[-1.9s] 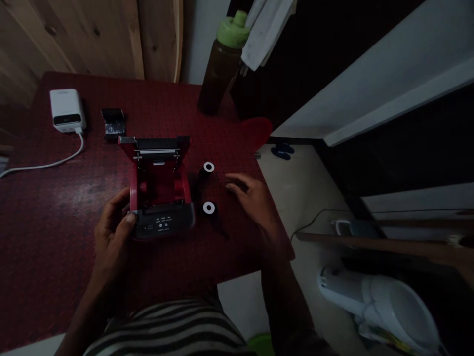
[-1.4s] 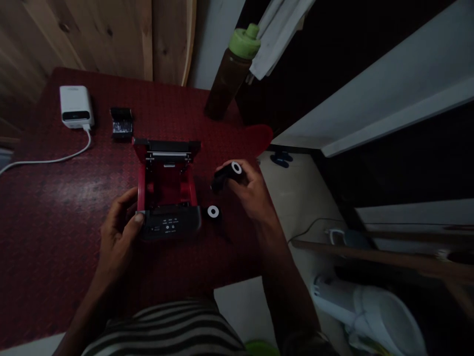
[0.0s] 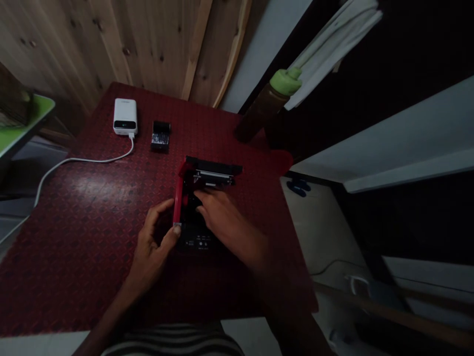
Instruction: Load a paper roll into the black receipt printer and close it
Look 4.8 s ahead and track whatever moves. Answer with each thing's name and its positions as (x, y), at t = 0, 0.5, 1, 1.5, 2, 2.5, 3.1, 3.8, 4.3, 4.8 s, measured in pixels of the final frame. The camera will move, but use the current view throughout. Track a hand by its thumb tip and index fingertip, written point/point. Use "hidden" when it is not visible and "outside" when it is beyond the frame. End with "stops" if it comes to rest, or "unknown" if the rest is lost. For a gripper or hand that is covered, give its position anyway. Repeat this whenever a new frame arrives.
black paper roll with white end: (195, 203) (196, 203) (203, 209) hidden hidden hidden (202, 210) (196, 202) (199, 202) (250, 191)
left hand: (179, 221)/(175, 201) (180, 221)/(176, 201) (187, 153)/(191, 162) (191, 209)/(180, 186) (187, 209)/(178, 188) (181, 222)/(178, 196) stops
right hand: (206, 204)/(189, 203) (203, 212)/(198, 223) (220, 227)/(205, 226) (220, 235)/(203, 233) (221, 238)/(211, 228) (228, 253)/(238, 232) (227, 253)/(235, 234) (198, 204)/(189, 205) (202, 208)/(198, 206) (243, 193)/(247, 188)

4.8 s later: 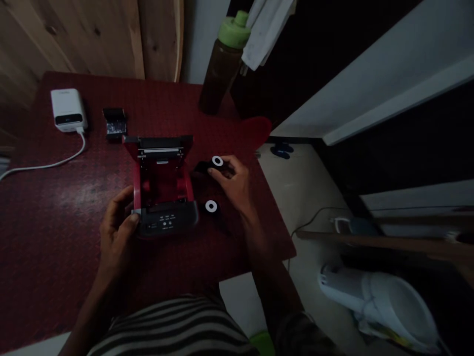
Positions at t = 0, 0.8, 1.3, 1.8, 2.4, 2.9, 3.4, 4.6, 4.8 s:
black paper roll with white end: (214, 164) (203, 169) stops
black paper roll with white end: (210, 209) (212, 208) (222, 203) (150, 190) (156, 187) (152, 192) (155, 191) (162, 203) hidden
left hand: (138, 210)/(135, 190) (138, 208)/(135, 189) (137, 210)/(134, 190) (139, 212)/(136, 190) (139, 212)/(136, 190) (138, 212)/(136, 191) (139, 211)/(136, 191) (140, 177)/(132, 163) (145, 196)/(133, 173)
right hand: (208, 168)/(212, 162) (221, 217)/(215, 202) (220, 208)/(217, 195) (167, 191)/(159, 192) (166, 185)/(163, 191) (171, 200)/(163, 213) (169, 197)/(165, 212) (179, 207)/(167, 214) (179, 208)/(168, 213)

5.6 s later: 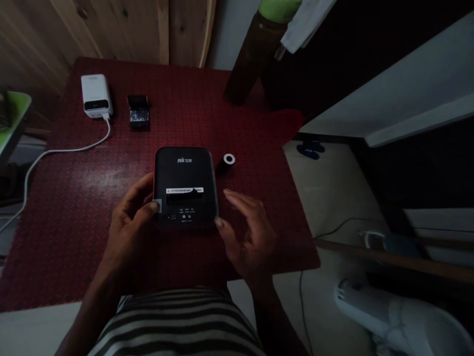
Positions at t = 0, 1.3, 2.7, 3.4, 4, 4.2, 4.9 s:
black paper roll with white end: (227, 162) (227, 162) (227, 162) (227, 162) (227, 163) (236, 161) (176, 183)
black paper roll with white end: hidden (184, 180) (201, 179) (228, 202) (230, 202) (230, 202) hidden
right hand: (215, 218)/(220, 196) (221, 218)/(225, 194) (202, 184)/(198, 176) (234, 215)/(226, 194) (220, 170)/(225, 159) (227, 165)/(231, 158) (190, 188)/(182, 184)

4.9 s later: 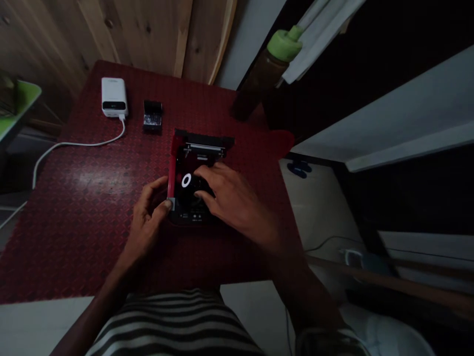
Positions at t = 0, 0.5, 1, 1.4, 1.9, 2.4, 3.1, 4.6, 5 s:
black paper roll with white end: (191, 183) (189, 181) (192, 182) (194, 182) (201, 190) hidden hidden (192, 180) (190, 176)
left hand: (172, 199)/(170, 180) (171, 199)/(170, 179) (172, 198)/(171, 180) (168, 196)/(167, 178) (179, 140)/(177, 150) (181, 188)/(172, 166) (173, 197)/(169, 176) stops

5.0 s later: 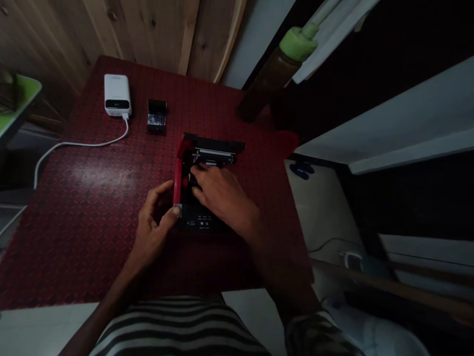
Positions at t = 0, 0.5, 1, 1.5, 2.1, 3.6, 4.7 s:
black paper roll with white end: (196, 180) (247, 182) (240, 172) stops
black paper roll with white end: hidden (240, 213) (240, 213) (240, 213) (271, 207) (197, 185) (201, 190)
right hand: (197, 185)/(188, 177) (239, 186)/(238, 174) (232, 174)/(236, 168) (251, 210)/(248, 204) (262, 216)/(262, 202) (206, 188)/(192, 193) (223, 206)/(210, 210)

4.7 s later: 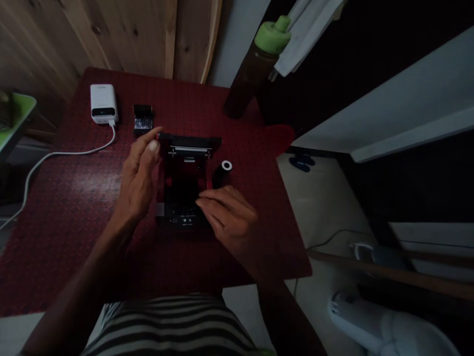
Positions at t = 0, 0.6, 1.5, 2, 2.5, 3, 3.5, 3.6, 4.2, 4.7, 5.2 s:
black paper roll with white end: (185, 188) hidden hidden (186, 184) (186, 184) (186, 184) (180, 183) (185, 182) (222, 210) stops
right hand: (203, 201)/(191, 207) (200, 213)/(188, 210) (206, 230)/(220, 203) (201, 228)/(211, 204) (214, 189)/(198, 184) (188, 179)/(182, 179) (186, 187)/(180, 185) (192, 190)/(185, 184) (222, 214)/(215, 204) (243, 211)/(233, 201) (220, 174)/(219, 162)

